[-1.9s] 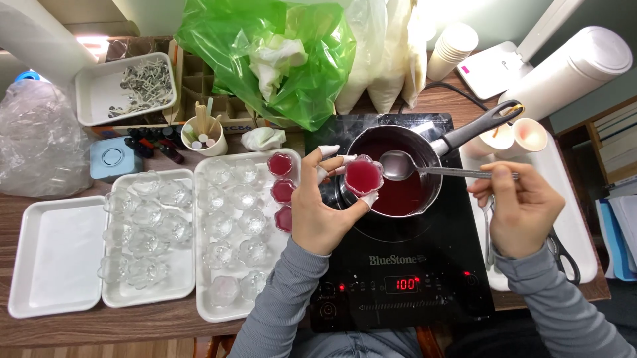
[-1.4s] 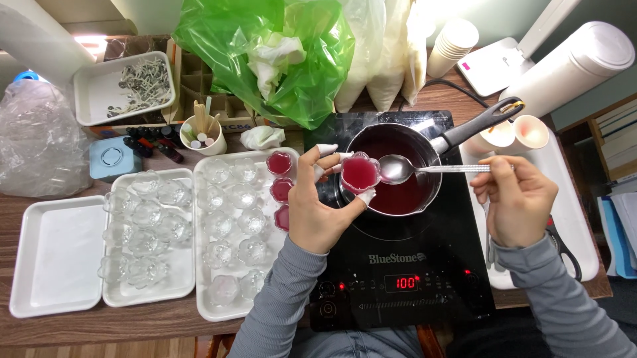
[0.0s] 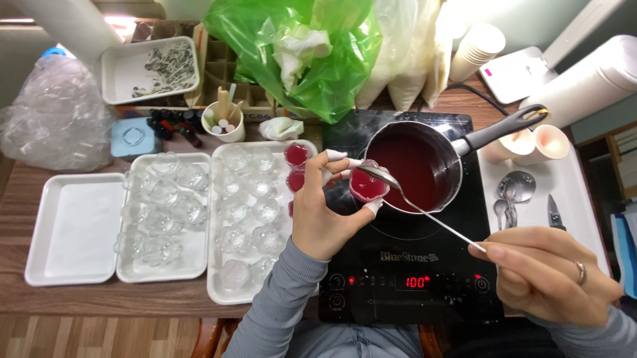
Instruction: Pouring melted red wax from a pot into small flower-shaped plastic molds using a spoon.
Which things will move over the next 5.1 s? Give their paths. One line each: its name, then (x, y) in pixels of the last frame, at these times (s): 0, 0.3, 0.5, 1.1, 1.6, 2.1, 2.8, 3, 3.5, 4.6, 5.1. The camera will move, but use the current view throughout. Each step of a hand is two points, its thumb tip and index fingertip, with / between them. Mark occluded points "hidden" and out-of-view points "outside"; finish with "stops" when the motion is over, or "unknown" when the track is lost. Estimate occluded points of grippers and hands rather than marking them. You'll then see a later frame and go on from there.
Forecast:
long metal spoon: (428, 215) (388, 224) (357, 238) (328, 248) (330, 246) (333, 244) (333, 244) (334, 244) (333, 243) (328, 247) (327, 262)
clear flower-shaped mold: (368, 184) (332, 205) (311, 219) (292, 238) (294, 237) stops
left hand: (378, 201)/(337, 154) (342, 222)/(296, 178) (323, 235)/(280, 197) (299, 253)/(265, 220) (303, 253)/(276, 217) (304, 252)/(276, 221) (306, 253)/(283, 223) (308, 252)/(283, 223) (308, 250)/(285, 221) (307, 276)/(274, 232) (303, 281)/(273, 235)
right hand: (497, 246)/(496, 237) (460, 252)/(458, 236) (420, 257)/(418, 243) (382, 261)/(380, 247) (379, 254)/(376, 248) (380, 253)/(380, 247) (379, 252)/(378, 247) (379, 253)/(377, 248) (378, 252)/(377, 247) (366, 254)/(365, 250) (369, 259)/(367, 256)

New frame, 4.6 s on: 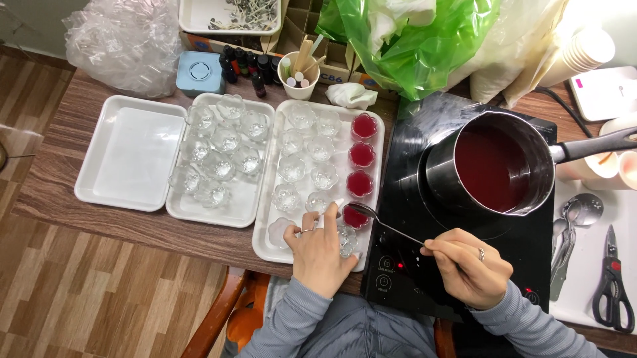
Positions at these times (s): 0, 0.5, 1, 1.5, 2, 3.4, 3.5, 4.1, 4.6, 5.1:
long metal spoon: (392, 229) (389, 243) (386, 249) (464, 230) (573, 184) (521, 188) (524, 190) (537, 186) (584, 170) (572, 177)
clear flower-shaped mold: (345, 241) (345, 241) (339, 246) (392, 234) (541, 209) (532, 169) (533, 169) (546, 163) (621, 132) (620, 137)
left hand: (353, 254)/(332, 202) (345, 257)/(328, 206) (346, 256)/(327, 206) (387, 245)/(341, 183) (454, 231)/(426, 166) (448, 210)/(435, 169) (450, 211)/(436, 170) (459, 207)/(448, 167) (505, 183)/(490, 130) (516, 183)/(488, 114)
right hand: (434, 244)/(432, 241) (437, 250)/(434, 247) (430, 256)/(426, 254) (559, 230)/(530, 234) outside (595, 215)/(578, 208) (602, 217)/(583, 210) (617, 209)/(607, 208) outside outside

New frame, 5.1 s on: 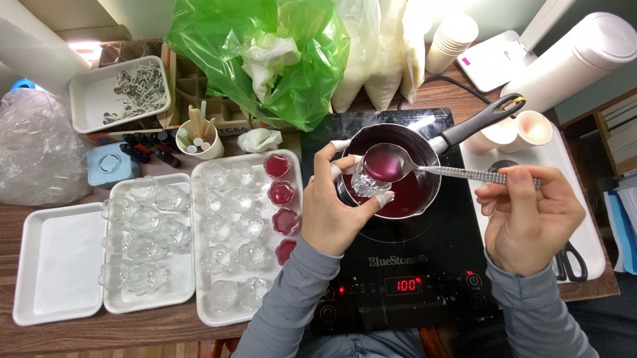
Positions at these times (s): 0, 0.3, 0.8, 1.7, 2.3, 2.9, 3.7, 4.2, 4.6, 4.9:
long metal spoon: (443, 171) (443, 184) (452, 170) (425, 186) (416, 188) (451, 158) (447, 176) (430, 179) (422, 180) (442, 164)
clear flower-shaped mold: (369, 180) (369, 180) (368, 183) (341, 218) (342, 218) (359, 189) (360, 187) (331, 201) (331, 202) (343, 193)
left hand: (390, 196)/(343, 143) (389, 197)/(343, 144) (387, 203)/(342, 152) (356, 237)/(330, 198) (358, 235)/(332, 199) (375, 207)/(348, 165) (375, 204)/(350, 161) (348, 218)/(320, 180) (348, 219)/(319, 183) (361, 210)/(332, 171)
right hand: (519, 169)/(506, 177) (524, 194)/(520, 190) (543, 174)/(522, 180) (484, 189)/(464, 190) (474, 184)/(457, 185) (531, 150)/(505, 162) (536, 178)/(506, 190) (484, 175)/(467, 176) (480, 174)/(463, 176) (508, 158)/(492, 161)

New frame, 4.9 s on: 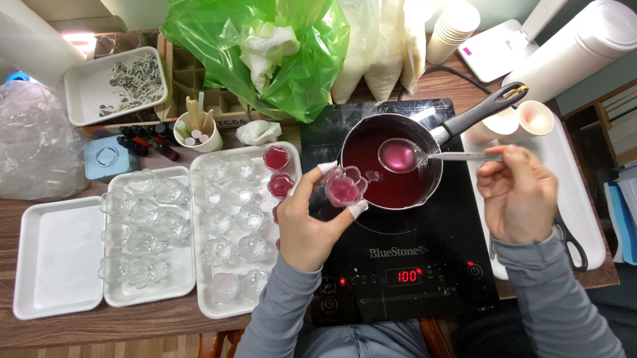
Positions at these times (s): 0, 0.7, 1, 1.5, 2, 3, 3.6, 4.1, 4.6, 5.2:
long metal spoon: (446, 156) (447, 144) (449, 150) (452, 147) (433, 172) (421, 176) (422, 178) (439, 164) (448, 146) (443, 182)
clear flower-shaped mold: (344, 187) (375, 165) (374, 166) (370, 172) (341, 197) (340, 200) (339, 199) (347, 193) (372, 172) (370, 173)
left hand: (364, 205)/(334, 165) (395, 183)/(368, 140) (395, 183)/(367, 141) (389, 190)/(360, 147) (358, 215)/(328, 177) (357, 217)/(328, 180) (356, 217)/(328, 179) (366, 212)/(335, 171) (390, 190)/(360, 149) (389, 189)/(359, 146)
right hand: (514, 150)/(497, 153) (527, 128)/(503, 139) (536, 140)/(504, 151) (534, 142)/(511, 153) (495, 165)/(475, 167) (479, 165)/(460, 168) (480, 166)/(462, 170) (505, 153)/(487, 156) (531, 127)/(506, 141) (534, 197)/(511, 183)

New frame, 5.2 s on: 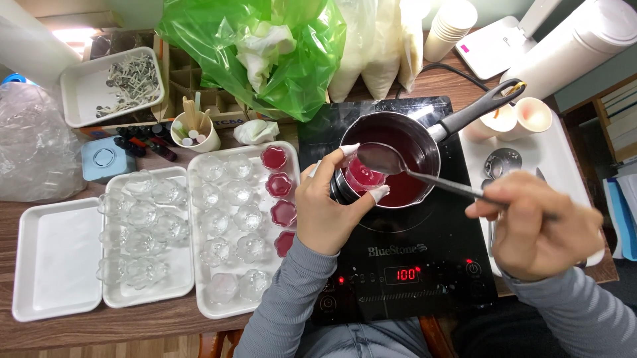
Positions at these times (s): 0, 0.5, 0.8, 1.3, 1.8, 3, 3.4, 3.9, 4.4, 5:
long metal spoon: (436, 181) (451, 149) (424, 177) (422, 170) (436, 159) (435, 182) (459, 142) (432, 167) (426, 168) (446, 150)
clear flower-shaped mold: (364, 173) (352, 176) (337, 190) (337, 191) (345, 186) (364, 173) (356, 177) (333, 186) (334, 191) (365, 183)
left hand: (383, 189)/(353, 147) (369, 195)/(339, 154) (355, 207)/(325, 171) (354, 210)/(324, 173) (361, 207)/(332, 167) (381, 190)/(352, 148) (371, 196)/(345, 154) (350, 204)/(324, 166) (352, 214)/(325, 171) (383, 204)/(350, 150)
right hand: (525, 195)/(503, 182) (526, 141)/(501, 150) (478, 175)/(462, 176) (485, 163)/(468, 166) (499, 153)/(481, 155) (523, 202)/(504, 185) (534, 138)/(514, 146) (488, 158)/(470, 162) (484, 157)/(467, 162) (530, 129)/(505, 142)

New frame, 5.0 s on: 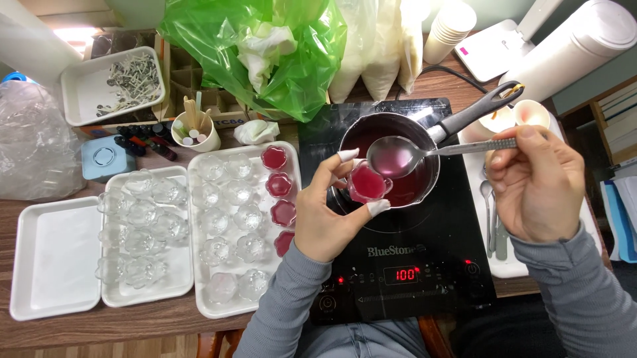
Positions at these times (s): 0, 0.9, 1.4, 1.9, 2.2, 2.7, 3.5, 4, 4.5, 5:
long metal spoon: (448, 150) (442, 175) (449, 156) (424, 172) (417, 175) (445, 153) (445, 157) (435, 201) (456, 143) (429, 165)
clear flower-shaped mold: (367, 183) (363, 180) (353, 184) (340, 189) (337, 192) (349, 189) (368, 175) (366, 174) (362, 176) (347, 181)
left hand: (385, 203)/(353, 150) (381, 201)/(340, 152) (370, 205)/(330, 160) (357, 209)/(315, 169) (354, 210)/(313, 171) (365, 209)/(323, 166) (386, 194)/(343, 147) (383, 193)/(338, 147) (379, 196)/(337, 153) (363, 200)/(318, 160)
right hand: (531, 130)/(507, 143) (540, 170)/(511, 174) (523, 148)/(502, 157) (480, 160)/(462, 166) (477, 161)/(458, 166) (515, 141)/(495, 148) (529, 141)/(499, 153) (506, 227)/(494, 220) (541, 137)/(519, 150) (483, 154)/(464, 160)

